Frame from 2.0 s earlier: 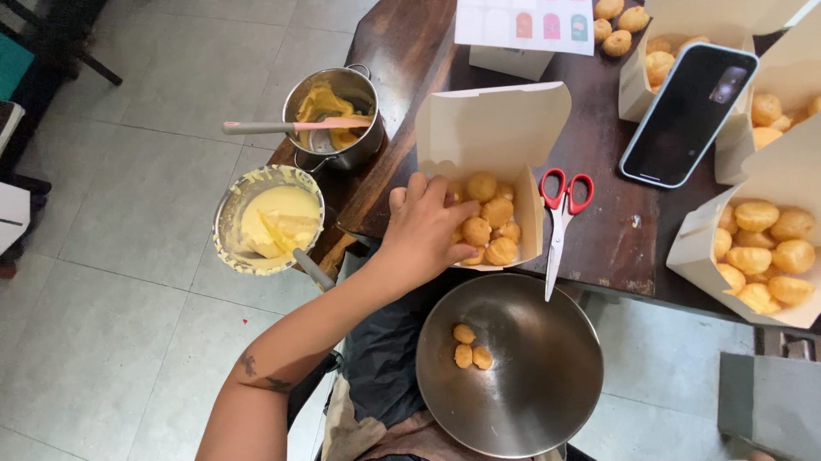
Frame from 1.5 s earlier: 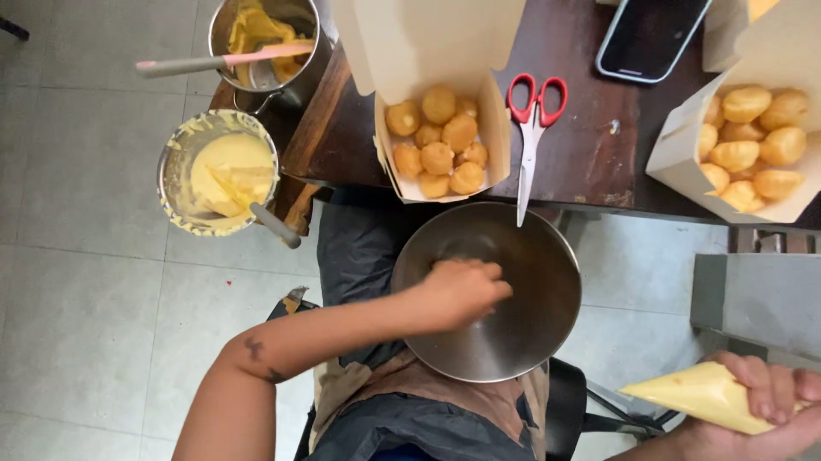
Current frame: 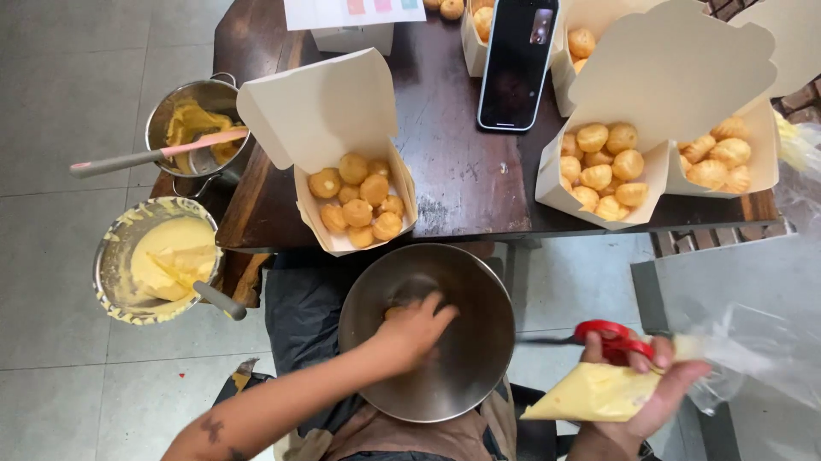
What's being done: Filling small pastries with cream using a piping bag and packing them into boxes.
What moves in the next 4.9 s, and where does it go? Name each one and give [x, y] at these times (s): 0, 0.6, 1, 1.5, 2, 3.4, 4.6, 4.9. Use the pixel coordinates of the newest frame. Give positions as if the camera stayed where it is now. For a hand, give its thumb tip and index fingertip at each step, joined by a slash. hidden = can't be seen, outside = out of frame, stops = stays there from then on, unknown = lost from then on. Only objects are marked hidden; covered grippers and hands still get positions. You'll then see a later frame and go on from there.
red-handled scissors: [593, 341] [595, 360] [566, 352] [496, 346] [464, 341] [475, 319] [442, 128] [401, 104]
piping bag of yellow cream: [616, 388] [612, 406] [592, 406] [559, 414] [542, 411] [536, 387] [489, 179] [455, 145]
small round pastry: hidden hidden [423, 381] [407, 305] [410, 301] [414, 318] [387, 321] [388, 325]
small round pastry: hidden hidden hidden [408, 341] [411, 343] [388, 326] hidden hidden
small round pastry: hidden [393, 378] [394, 367] [394, 346] [395, 340] [383, 333] [365, 342] [366, 344]
left hand: [429, 353]/[442, 319] [420, 369]/[450, 350] [421, 387]/[435, 376] [404, 325]/[415, 281] [395, 304]/[417, 280] [411, 335]/[414, 302] [393, 342]/[371, 319] [393, 347]/[373, 321]
right hand: [709, 371]/[664, 367] [716, 378]/[670, 393] [695, 375]/[655, 388] [680, 365]/[640, 393] [650, 351]/[611, 384] [628, 321]/[590, 340] [547, 115]/[522, 119] [483, 74]/[468, 88]

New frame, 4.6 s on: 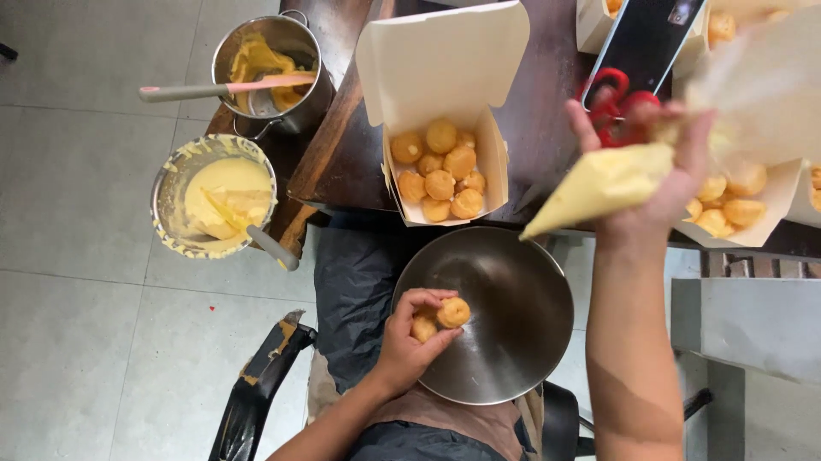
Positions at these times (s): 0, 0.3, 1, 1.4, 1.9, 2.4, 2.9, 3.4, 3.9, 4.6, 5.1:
red-handled scissors: [613, 118] [546, 80] [498, 90] stops
piping bag of yellow cream: [616, 179] [576, 133] [620, 339] [611, 347] [610, 350] [607, 351] [638, 366] [652, 366] [368, 212] [262, 143] [277, 157]
small round pastry: [453, 311] [453, 315] [496, 339] [502, 344] [500, 342] [499, 343] [495, 340] [341, 280] [137, 241] [156, 205] [174, 194]
small round pastry: [423, 328] [424, 329] [454, 344] [460, 347] [460, 346] [459, 347] [453, 345] [301, 306] [121, 265] hidden hidden
left hand: [457, 334]/[438, 307] [457, 339]/[441, 309] [497, 366]/[493, 322] [502, 370]/[501, 327] [501, 369]/[500, 326] [500, 370]/[500, 327] [492, 369]/[490, 324] [345, 307]/[317, 264] [154, 243]/[118, 235] [165, 217]/[143, 199] [176, 207]/[168, 185]
right hand: [718, 117]/[683, 117] [638, 53]/[611, 68] [794, 364]/[717, 342] [770, 376]/[681, 365] [761, 377]/[655, 386] [754, 378]/[651, 386] [816, 413]/[741, 393] [676, 301]/[656, 324] [437, 136]/[412, 158] [232, 118]/[255, 129] [240, 169]/[269, 147]

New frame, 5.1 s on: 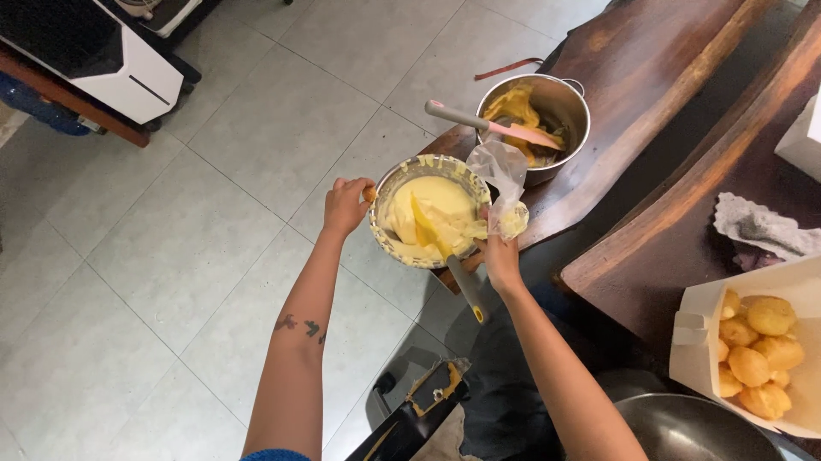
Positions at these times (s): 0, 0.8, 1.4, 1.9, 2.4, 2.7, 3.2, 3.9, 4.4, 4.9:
red-handled scissors: [795, 284] [795, 284] [795, 284] [795, 284] [795, 284] [795, 284] [795, 284] [795, 284] [788, 293] [797, 303]
piping bag of yellow cream: [500, 222] [486, 225] [505, 227] [625, 310] outside outside outside outside outside outside
small round pastry: [369, 193] [370, 199] [358, 196] [406, 231] [762, 402] [765, 417] [770, 443] stops
small round pastry: hidden hidden [341, 210] [381, 248] [488, 352] [578, 440] outside hidden hidden hidden
left hand: [366, 206]/[372, 185] [361, 208]/[368, 192] [368, 209]/[350, 188] [416, 251]/[397, 217] [728, 407]/[810, 398] [742, 414]/[786, 402] outside outside [797, 445]/[818, 391] outside
right hand: [467, 219]/[492, 206] [475, 231]/[480, 213] [494, 221]/[475, 213] [706, 316]/[662, 286] outside outside outside outside outside outside

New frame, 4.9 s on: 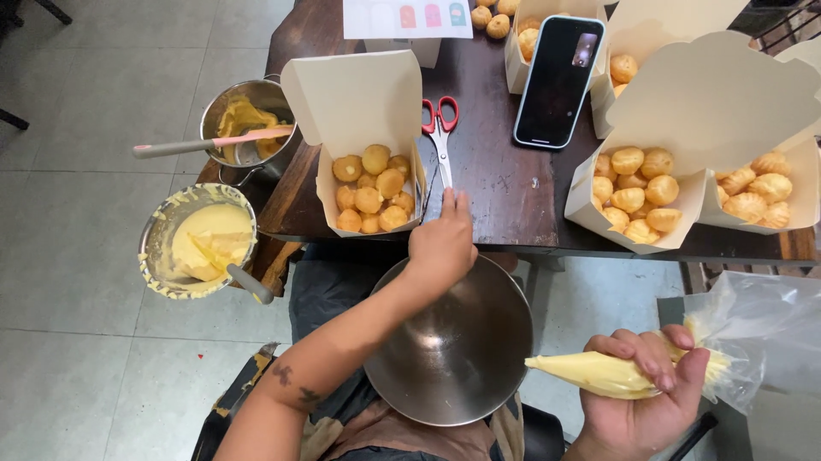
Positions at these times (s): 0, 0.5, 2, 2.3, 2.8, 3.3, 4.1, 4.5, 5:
red-handled scissors: [440, 138] [458, 198] [604, 350] [571, 352] [550, 332] [555, 321] [539, 314] [540, 321] [533, 313]
piping bag of yellow cream: [622, 374] [625, 366] [607, 374] [577, 371] [578, 366] [576, 356] [569, 352] [568, 351] [567, 344]
small round pastry: hidden hidden [433, 310] [438, 317] [440, 318] [435, 321] [438, 314] [441, 329] [439, 325]
small round pastry: hidden hidden [403, 352] [408, 356] [409, 336] [403, 338] [401, 336] [401, 360] [398, 336]
left hand: [461, 242]/[456, 191] [475, 269]/[474, 271] [418, 312]/[440, 296] [427, 324]/[445, 305] [446, 347]/[441, 305] [436, 345]/[433, 290] [438, 345]/[435, 299] [430, 343]/[449, 308] [430, 350]/[445, 308]
right hand: [705, 351]/[693, 349] [692, 340]/[680, 339] [628, 358]/[672, 336] [602, 366]/[643, 350] [567, 338]/[643, 325] [569, 329]/[638, 309] [552, 323]/[615, 309] [552, 331]/[615, 304] [547, 324]/[601, 293]

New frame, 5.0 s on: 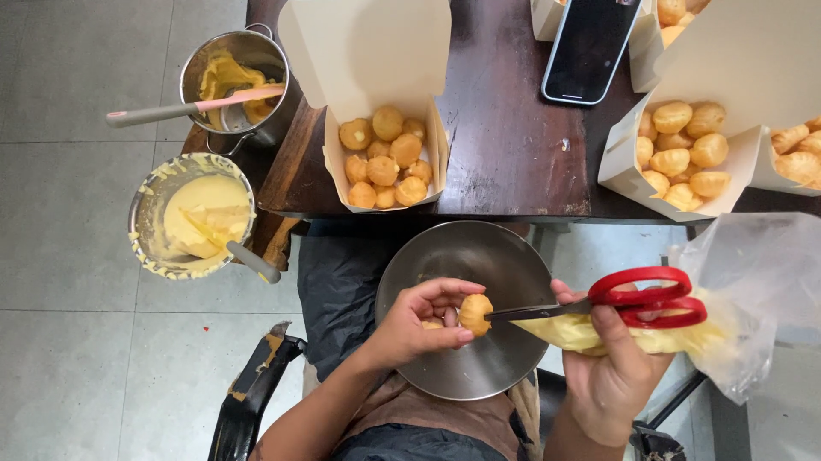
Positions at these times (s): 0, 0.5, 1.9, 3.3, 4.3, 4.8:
red-handled scissors: [593, 305] [587, 321] [443, 297] [459, 305] [276, 245] [341, 119]
piping bag of yellow cream: [622, 333] [616, 344] [608, 354] [579, 352] [618, 355] [620, 356]
small round pastry: [475, 314] [474, 315] [468, 335] [485, 343] [347, 258] [356, 202]
small round pastry: [431, 327] [434, 348] [426, 341] [442, 348] [304, 296] hidden
left hand: [467, 341]/[481, 294] [465, 334]/[481, 295] [457, 364]/[474, 315] [470, 367]/[492, 323] [360, 292]/[342, 236] [360, 164]/[347, 153]
right hand: [601, 313]/[659, 277] [589, 324]/[640, 297] [751, 370]/[692, 362] [689, 354]/[623, 370] [752, 338]/[721, 353] [757, 333]/[703, 349]

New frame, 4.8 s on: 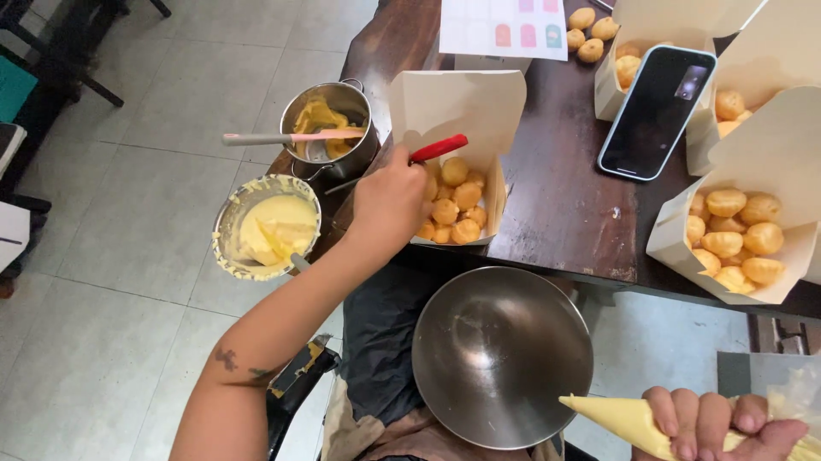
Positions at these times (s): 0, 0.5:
red-handled scissors: [410, 160] [535, 344]
piping bag of yellow cream: [654, 425] [607, 417]
small round pastry: [414, 232] [428, 189]
left hand: [420, 200]/[410, 190] [519, 368]/[517, 367]
right hand: [807, 425]/[745, 431] [593, 392]/[625, 382]

